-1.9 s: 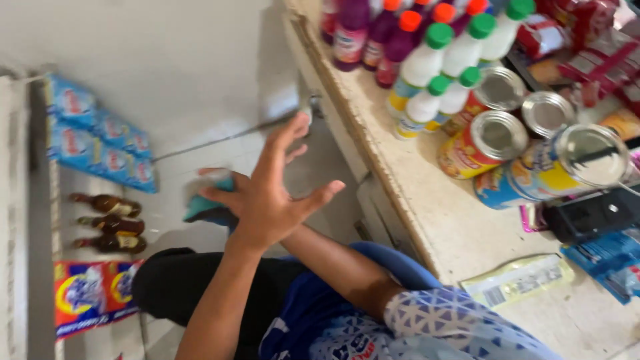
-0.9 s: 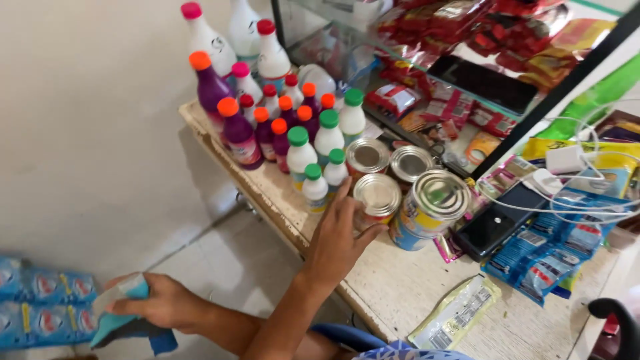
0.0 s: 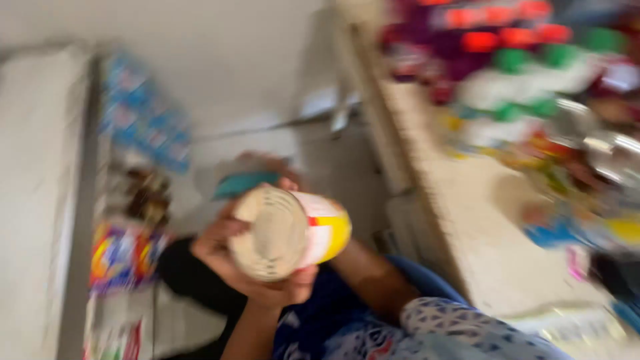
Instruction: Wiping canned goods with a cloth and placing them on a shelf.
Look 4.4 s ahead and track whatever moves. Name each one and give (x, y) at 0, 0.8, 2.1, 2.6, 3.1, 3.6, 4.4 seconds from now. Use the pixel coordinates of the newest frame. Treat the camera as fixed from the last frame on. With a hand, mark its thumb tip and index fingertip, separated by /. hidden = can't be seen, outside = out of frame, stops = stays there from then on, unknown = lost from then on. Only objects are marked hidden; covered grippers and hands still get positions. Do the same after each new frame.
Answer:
red and yellow labeled can: (288, 232) outside outside outside outside outside outside
teal and grey cloth: (243, 184) (76, 346) outside outside outside (93, 351) outside
left hand: (309, 273)/(239, 227) (64, 326)/outside outside outside outside outside outside
right hand: (305, 202)/(271, 184) outside/(49, 296) outside outside outside (67, 358)/(44, 329) outside

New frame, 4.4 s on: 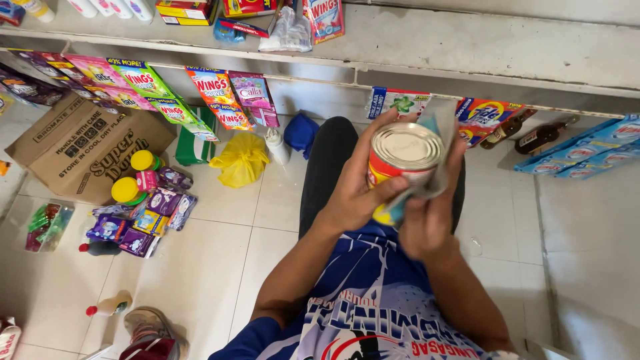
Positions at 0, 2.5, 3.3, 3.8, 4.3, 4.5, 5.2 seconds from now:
red and yellow labeled can: (403, 162) (409, 159) (410, 162) (414, 161) (409, 159) (417, 170) (407, 170)
teal and grey cloth: (432, 175) (435, 182) (438, 182) (452, 165) (424, 186) (434, 198) (417, 198)
left hand: (410, 185)/(394, 109) (433, 195)/(396, 104) (433, 198)/(398, 104) (397, 171)/(391, 103) (381, 157)/(390, 105) (396, 174)/(400, 116) (420, 185)/(393, 117)

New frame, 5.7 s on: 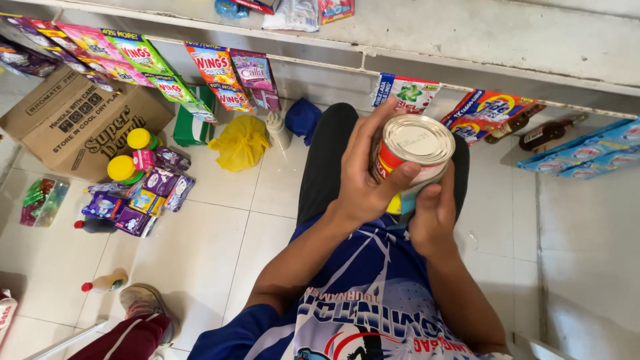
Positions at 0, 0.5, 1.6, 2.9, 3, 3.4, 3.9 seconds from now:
red and yellow labeled can: (412, 155) (411, 157) (425, 155) (424, 156) (434, 161) (429, 152) (426, 162)
teal and grey cloth: (415, 196) (420, 193) (454, 178) (435, 190) (452, 185) (452, 182) (447, 186)
left hand: (422, 170)/(396, 100) (418, 173)/(394, 102) (442, 190)/(400, 106) (405, 164)/(405, 122) (408, 166)/(414, 128) (427, 173)/(417, 125) (427, 184)/(418, 131)
right hand: (433, 187)/(428, 137) (428, 191)/(432, 139) (448, 185)/(464, 131) (445, 186)/(473, 130) (470, 185)/(496, 117) (454, 184)/(475, 135) (457, 180)/(485, 127)

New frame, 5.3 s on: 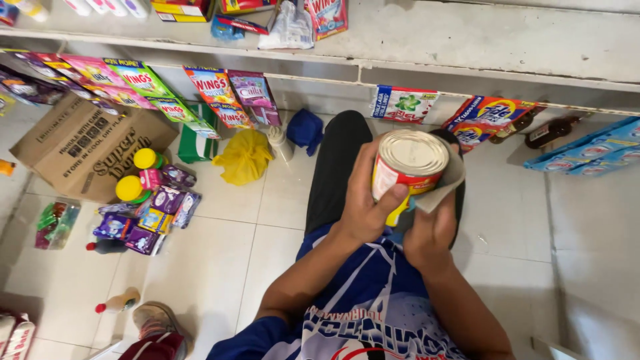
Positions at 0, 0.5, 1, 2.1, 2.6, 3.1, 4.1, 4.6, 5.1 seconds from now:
red and yellow labeled can: (408, 168) (396, 162) (407, 170) (403, 168) (413, 173) (409, 169) (422, 179) (427, 180) (421, 178)
teal and grey cloth: (438, 190) (419, 196) (437, 194) (427, 197) (443, 191) (434, 194) (438, 202) (441, 202) (434, 204)
left hand: (410, 190)/(397, 136) (398, 182)/(385, 133) (409, 191)/(399, 141) (406, 189)/(389, 134) (418, 195)/(402, 141) (414, 189)/(398, 136) (427, 201)/(411, 146) (430, 200)/(416, 145) (426, 197)/(410, 143)
right hand: (420, 200)/(439, 167) (412, 199)/(434, 161) (427, 196)/(455, 158) (412, 193)/(451, 157) (429, 192)/(467, 154) (422, 194)/(455, 156) (463, 195)/(468, 149) (457, 197)/(478, 151) (446, 198)/(466, 151)

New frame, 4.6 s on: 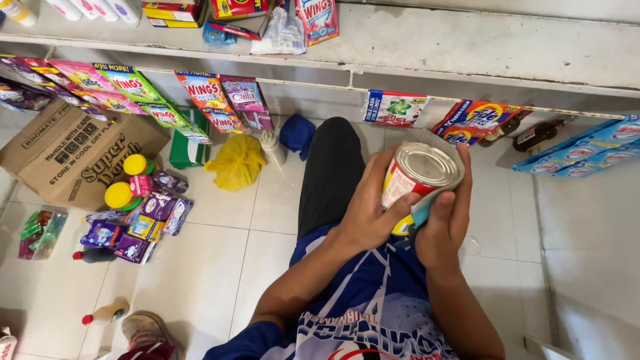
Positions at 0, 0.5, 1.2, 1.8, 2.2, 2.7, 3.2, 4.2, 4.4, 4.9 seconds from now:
red and yellow labeled can: (418, 179) (412, 177) (407, 175) stops
teal and grey cloth: (432, 200) (425, 202) (416, 206) stops
left hand: (421, 198)/(407, 146) (417, 195)/(401, 143) (411, 193)/(394, 144) stops
right hand: (447, 194)/(466, 150) (436, 196)/(455, 150) (428, 197)/(447, 153) stops

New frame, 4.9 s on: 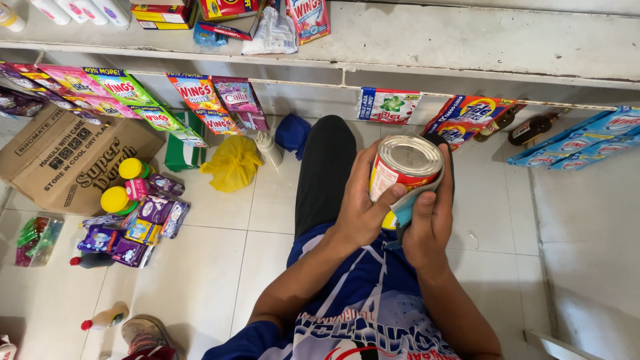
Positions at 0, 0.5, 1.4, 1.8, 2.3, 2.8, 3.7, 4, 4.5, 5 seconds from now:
teal and grey cloth: (412, 202) (410, 202) (409, 202) (409, 201) (410, 201) (410, 201) (411, 201) (410, 200) (409, 201) (430, 192)
left hand: (409, 187)/(390, 139) (409, 187)/(390, 138) (409, 185)/(390, 137) (409, 184)/(390, 137) (410, 185)/(392, 137) (411, 185)/(392, 138) (410, 186)/(392, 138) (410, 186)/(392, 138) (410, 185)/(391, 138) (413, 194)/(399, 147)
right hand: (427, 191)/(446, 148) (425, 191)/(445, 148) (425, 191)/(445, 149) (425, 191)/(444, 149) (426, 191)/(447, 148) (427, 192)/(447, 149) (426, 192)/(446, 148) (427, 191)/(447, 149) (426, 190)/(446, 148) (447, 185)/(459, 140)

